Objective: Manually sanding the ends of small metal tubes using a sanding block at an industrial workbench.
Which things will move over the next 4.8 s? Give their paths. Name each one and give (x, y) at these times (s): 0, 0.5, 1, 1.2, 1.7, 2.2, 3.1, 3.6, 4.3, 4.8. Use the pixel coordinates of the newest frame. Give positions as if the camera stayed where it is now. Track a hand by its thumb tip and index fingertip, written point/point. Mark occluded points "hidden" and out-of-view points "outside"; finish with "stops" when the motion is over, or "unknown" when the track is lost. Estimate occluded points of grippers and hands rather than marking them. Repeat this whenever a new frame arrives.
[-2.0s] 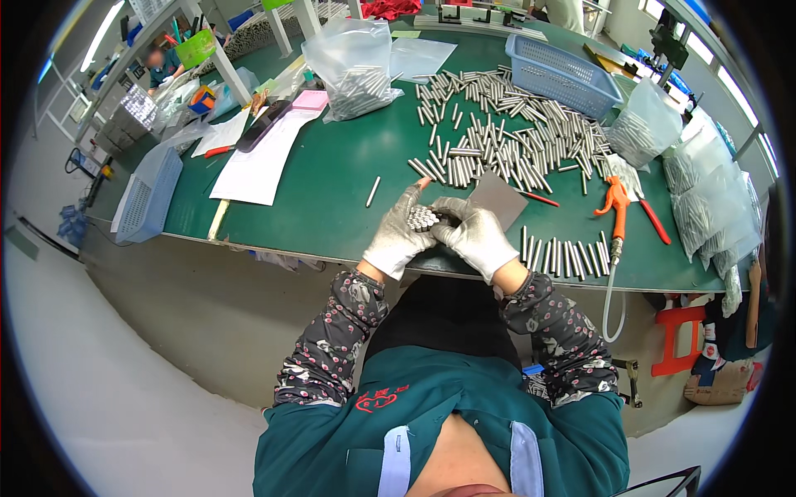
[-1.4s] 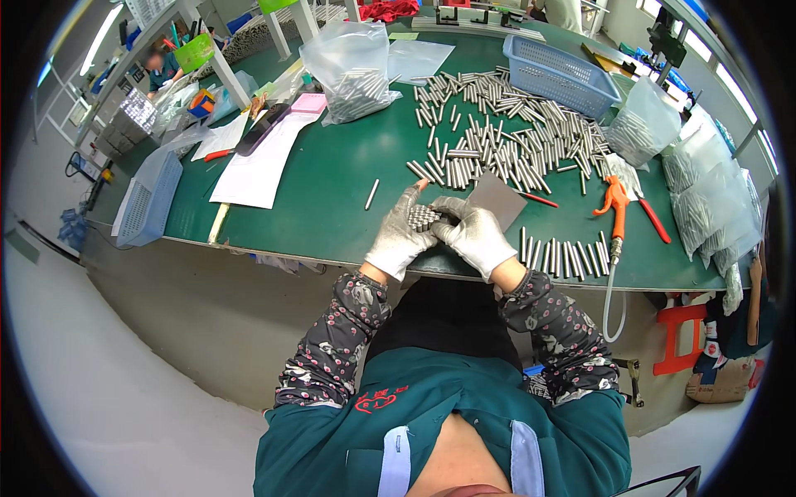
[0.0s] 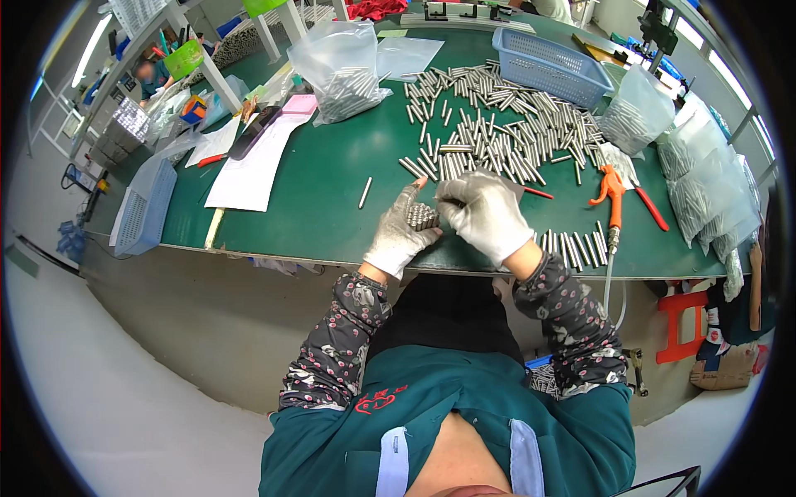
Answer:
left hand: (438, 234)/(421, 178) (443, 231)/(425, 176) (445, 231)/(427, 181) (445, 230)/(422, 180) (444, 231)/(424, 178) (442, 229)/(424, 174) (441, 235)/(425, 180) (437, 235)/(426, 202) stops
right hand: (444, 207)/(442, 201) (441, 206)/(437, 201) (443, 205)/(437, 200) (441, 201)/(441, 199) (444, 201)/(443, 197) (440, 224)/(426, 205) (437, 219)/(434, 209) (451, 212)/(450, 204) (436, 216)/(431, 208) (435, 216)/(431, 211)

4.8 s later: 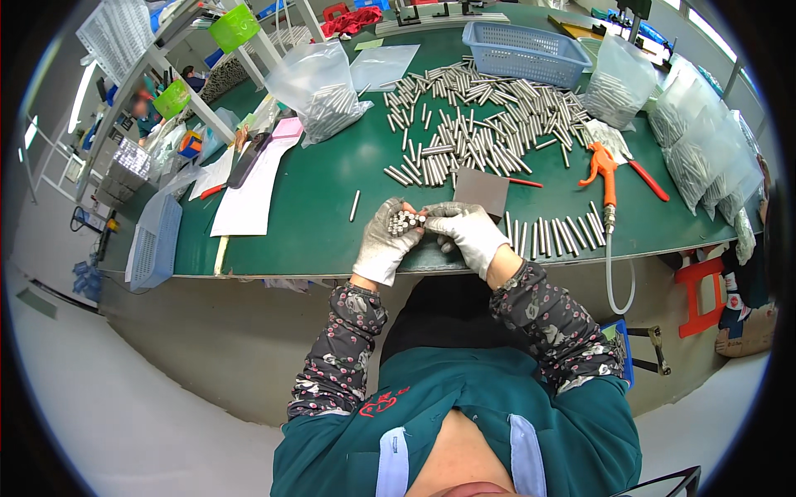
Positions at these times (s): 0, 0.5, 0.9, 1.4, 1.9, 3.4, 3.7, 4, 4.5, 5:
brown sanding block: (480, 193) (480, 193) (480, 193) (480, 193) (480, 193) (480, 193) (480, 193) (475, 191) (460, 185) (470, 174)
right hand: (424, 219)/(420, 215) (425, 218)/(422, 216) (427, 217)/(423, 218) (428, 220)/(424, 218) (421, 227)/(419, 217) (424, 220)/(418, 219) (435, 208)/(434, 202) (473, 214)/(472, 163) (469, 208)/(452, 167) (472, 201)/(466, 159)

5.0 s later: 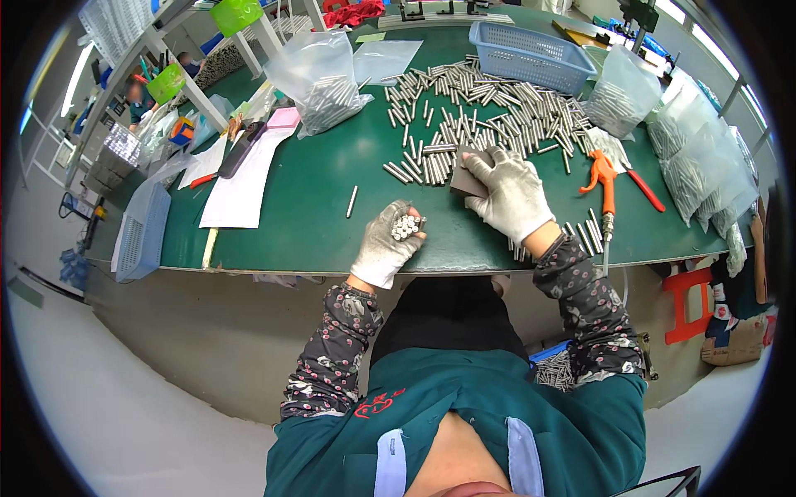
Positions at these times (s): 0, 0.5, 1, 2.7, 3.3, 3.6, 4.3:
brown sanding block: (474, 174) (469, 193) (446, 224) (452, 211) (455, 199) (456, 188) (455, 203)
right hand: (471, 201)/(467, 158) (466, 221)/(462, 178) (444, 248)/(454, 196) (450, 236)/(451, 193) (448, 229)/(454, 184) (453, 210)/(455, 173) (453, 227)/(455, 185)

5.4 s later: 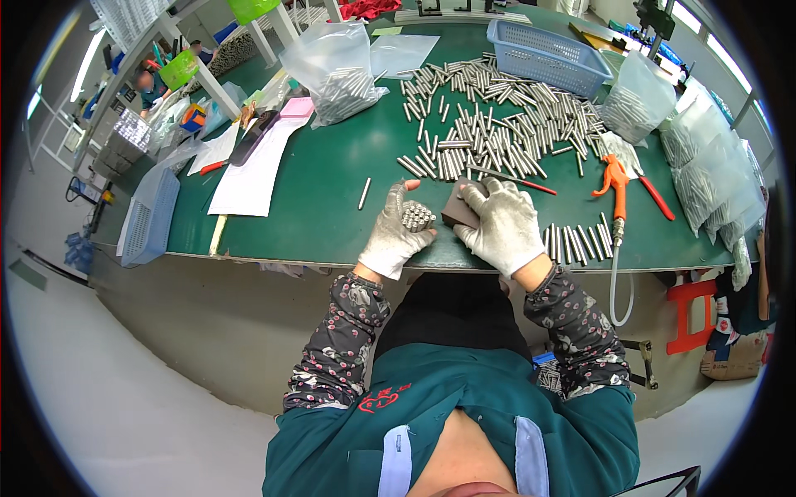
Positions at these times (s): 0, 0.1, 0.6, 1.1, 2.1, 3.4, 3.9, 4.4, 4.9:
bundle of small metal tubes: (417, 217) (414, 217) (413, 218) (416, 221) (419, 223) (414, 224) (405, 231) (416, 227) (417, 224)
brown sanding block: (465, 206) (464, 208) (463, 211) (463, 213) (462, 198) (481, 200) (473, 199) stops
deburring tool with thick red handle: (655, 195) (655, 195) (655, 195) (655, 195) (655, 195) (655, 195) (645, 184) (647, 158) (456, 220)
left hand: (433, 236)/(416, 184) (434, 236)/(417, 184) (432, 239)/(419, 188) (433, 242)/(422, 190) (434, 244)/(401, 169) (424, 252)/(413, 177) (421, 257)/(403, 177) (435, 257)/(417, 178) (433, 254)/(417, 177)
right hand: (462, 225)/(468, 193) (461, 230)/(466, 196) (460, 236)/(464, 198) (461, 240)/(465, 194) (464, 217)/(465, 185) (465, 243)/(464, 207) (647, 184)/(647, 173) (648, 174)/(652, 169) (478, 223)/(477, 214)

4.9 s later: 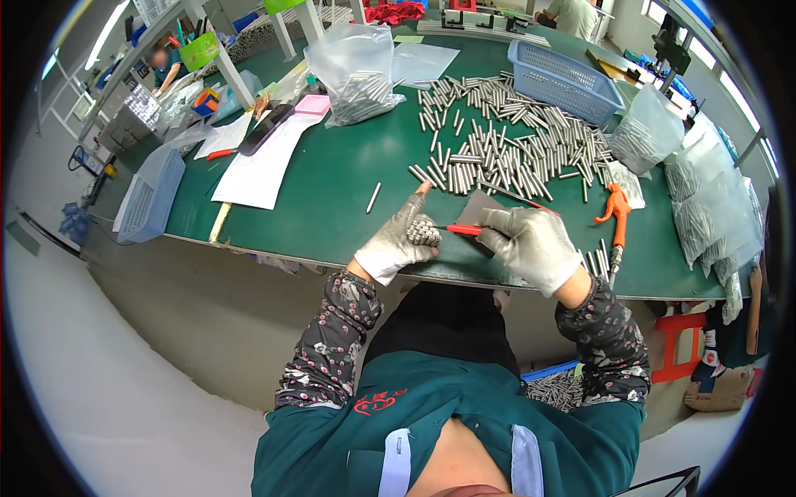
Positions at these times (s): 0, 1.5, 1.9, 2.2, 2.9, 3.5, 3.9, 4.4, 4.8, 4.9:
deburring tool with thick red handle: (470, 230) (455, 226) (457, 227) (456, 229) (455, 229) (458, 229) (457, 227) (464, 228) (475, 248) (474, 249)
right hand: (485, 236)/(485, 227) (474, 229)/(473, 222) (474, 232)/(473, 223) (477, 237)/(472, 223) (475, 234)/(473, 227) (477, 233)/(477, 226) (475, 235)/(476, 225) (480, 238)/(482, 226) (491, 256)/(493, 245) (489, 257)/(493, 247)

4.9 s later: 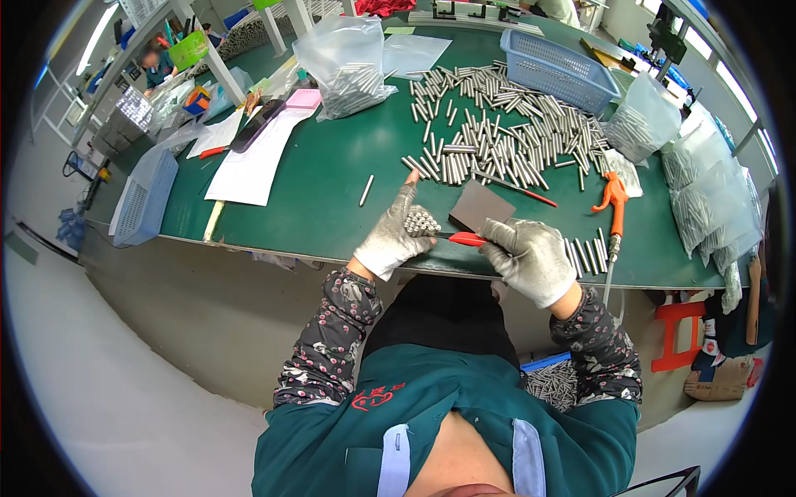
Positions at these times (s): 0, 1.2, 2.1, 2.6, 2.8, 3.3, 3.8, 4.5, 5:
deburring tool with thick red handle: (470, 240) (478, 240) (480, 248) (485, 236) (477, 251) (471, 247) (462, 248) (657, 232) (647, 230)
right hand: (485, 247)/(489, 236) (490, 251)/(495, 233) (489, 260)/(492, 243) (496, 253)/(500, 237) (487, 261)/(490, 245) (481, 259)/(484, 246) (477, 256)/(480, 245) (660, 245)/(662, 232) (653, 237)/(658, 225)

